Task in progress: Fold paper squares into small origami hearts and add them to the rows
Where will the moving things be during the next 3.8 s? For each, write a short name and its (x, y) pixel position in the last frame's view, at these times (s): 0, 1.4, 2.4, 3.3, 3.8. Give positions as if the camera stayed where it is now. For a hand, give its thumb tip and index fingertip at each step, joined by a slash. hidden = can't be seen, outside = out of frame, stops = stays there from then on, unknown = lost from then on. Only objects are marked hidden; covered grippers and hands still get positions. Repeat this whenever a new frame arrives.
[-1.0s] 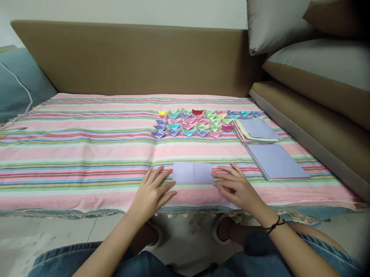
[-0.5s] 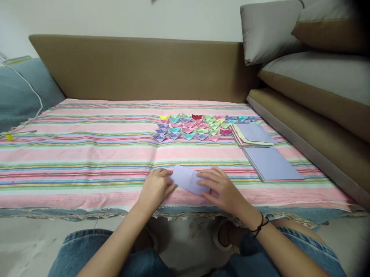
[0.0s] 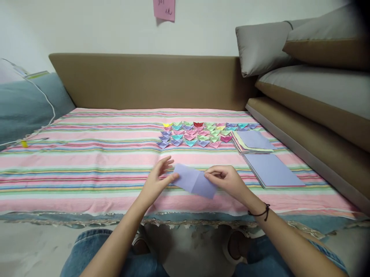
lavender folded paper sheet: (194, 182) (203, 203) (201, 186) (202, 183) (192, 179)
left hand: (177, 173)/(172, 157) (194, 189)/(191, 194) (195, 185)/(194, 177) (189, 175)/(185, 163) (187, 174)/(181, 173)
right hand: (205, 176)/(203, 179) (210, 187)/(212, 192) (203, 180)/(199, 175) (213, 174)/(210, 178) (208, 178)/(205, 161)

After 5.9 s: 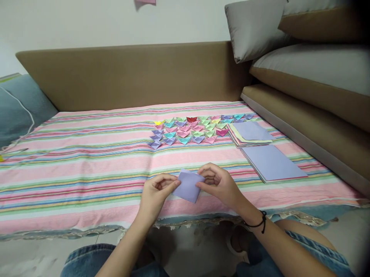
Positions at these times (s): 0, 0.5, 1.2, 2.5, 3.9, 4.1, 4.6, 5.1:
lavender folded paper sheet: (188, 186) (190, 185) (191, 185) (194, 189) (185, 182) (186, 181) (188, 179) (193, 204)
left hand: (181, 183)/(178, 181) (183, 184)/(179, 174) (184, 184)/(180, 173) (185, 184)/(181, 191) (177, 181)/(174, 186) (178, 181)/(175, 185) (181, 183)/(177, 188) (189, 188)/(188, 190)
right hand: (197, 185)/(200, 176) (194, 178)/(200, 164) (193, 180)/(193, 167) (199, 172)/(210, 159) (193, 182)/(193, 186) (195, 180)/(194, 184) (199, 174)/(198, 180) (195, 187)/(196, 193)

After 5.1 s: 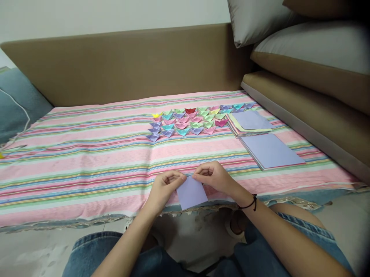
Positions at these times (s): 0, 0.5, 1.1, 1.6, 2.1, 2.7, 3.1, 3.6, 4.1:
lavender folded paper sheet: (191, 192) (191, 190) (189, 188) (188, 197) (191, 185) (195, 185) (190, 178) (189, 186) (193, 188)
left hand: (188, 177)/(186, 179) (187, 178)/(187, 180) (185, 176)/(185, 179) (188, 179)/(187, 184) (176, 174)/(178, 179) (180, 175)/(181, 181) (176, 170)/(176, 176) (186, 174)/(187, 175) (188, 175)/(189, 180)
right hand: (193, 177)/(195, 182) (190, 175)/(190, 178) (195, 172)/(195, 175) (191, 181)/(191, 186) (196, 170)/(196, 172) (197, 169)/(197, 173) (201, 158)/(197, 165) (191, 177)/(191, 179) (192, 176)/(190, 180)

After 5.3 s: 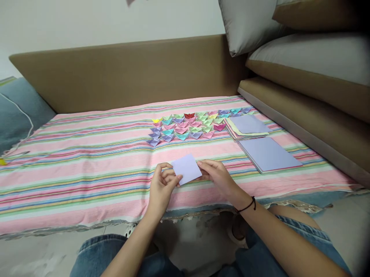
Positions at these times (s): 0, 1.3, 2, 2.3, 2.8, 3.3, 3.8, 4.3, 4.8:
lavender folded paper sheet: (186, 169) (190, 169) (182, 169) (185, 177) (188, 179) (189, 179) (189, 178) (190, 176) (195, 178)
left hand: (183, 176)/(172, 168) (191, 182)/(182, 175) (169, 167)/(171, 173) (175, 172)/(174, 178) (187, 177)/(177, 170) (185, 177)/(176, 169) (183, 175)/(173, 170) (183, 175)/(172, 170) (180, 178)/(180, 174)
right hand: (198, 163)/(195, 169) (198, 166)/(189, 163) (196, 170)/(192, 165) (193, 177)/(192, 168) (192, 174)/(196, 176) (193, 174)/(197, 179) (194, 172)/(199, 179) (196, 170)/(200, 177) (197, 171)/(197, 171)

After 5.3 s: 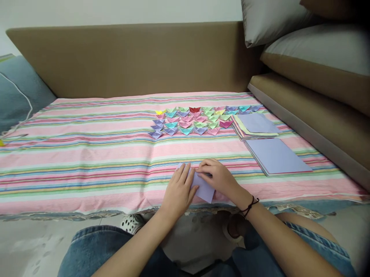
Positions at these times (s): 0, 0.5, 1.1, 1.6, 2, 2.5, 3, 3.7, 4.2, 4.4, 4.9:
lavender folded paper sheet: (198, 184) (194, 182) (195, 179) (201, 176) (198, 179) (197, 176) (196, 173) stops
left hand: (198, 186)/(196, 169) (187, 178)/(185, 161) (206, 199)/(211, 192) (189, 189)/(196, 191) (185, 194)/(190, 191) (185, 194)/(187, 194) (180, 186)/(180, 185) (201, 201)/(197, 183) stops
right hand: (199, 172)/(195, 174) (217, 183)/(209, 181) (219, 188)/(214, 187) (221, 186)/(209, 182) (202, 197)/(196, 188) (203, 188)/(201, 188) (199, 180)/(202, 185) (200, 178)/(200, 177) stops

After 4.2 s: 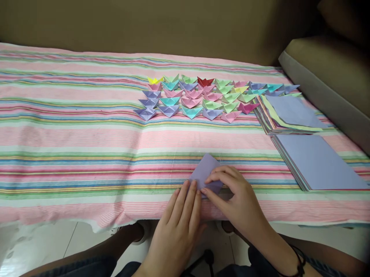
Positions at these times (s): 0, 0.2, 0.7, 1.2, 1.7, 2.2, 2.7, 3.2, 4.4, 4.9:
lavender folded paper sheet: (205, 175) (205, 176) (205, 176) (205, 176) (205, 177) (205, 177) (205, 180) (203, 182) (208, 224) (213, 226)
left hand: (206, 220)/(202, 193) (205, 218)/(202, 192) (207, 221)/(201, 192) (205, 220)/(201, 192) (206, 225)/(210, 195) (204, 224)/(210, 198) (191, 223)/(196, 199) (171, 225)/(177, 204) (204, 206)/(193, 187) (199, 206)/(192, 202)
right hand: (207, 186)/(207, 186) (207, 186)/(208, 186) (206, 187)/(208, 185) (208, 188)/(208, 185) (215, 186)/(207, 188) (215, 189)/(196, 184) (214, 187)/(197, 185) (214, 188)/(196, 187) (220, 206)/(213, 198) (220, 203)/(218, 201)

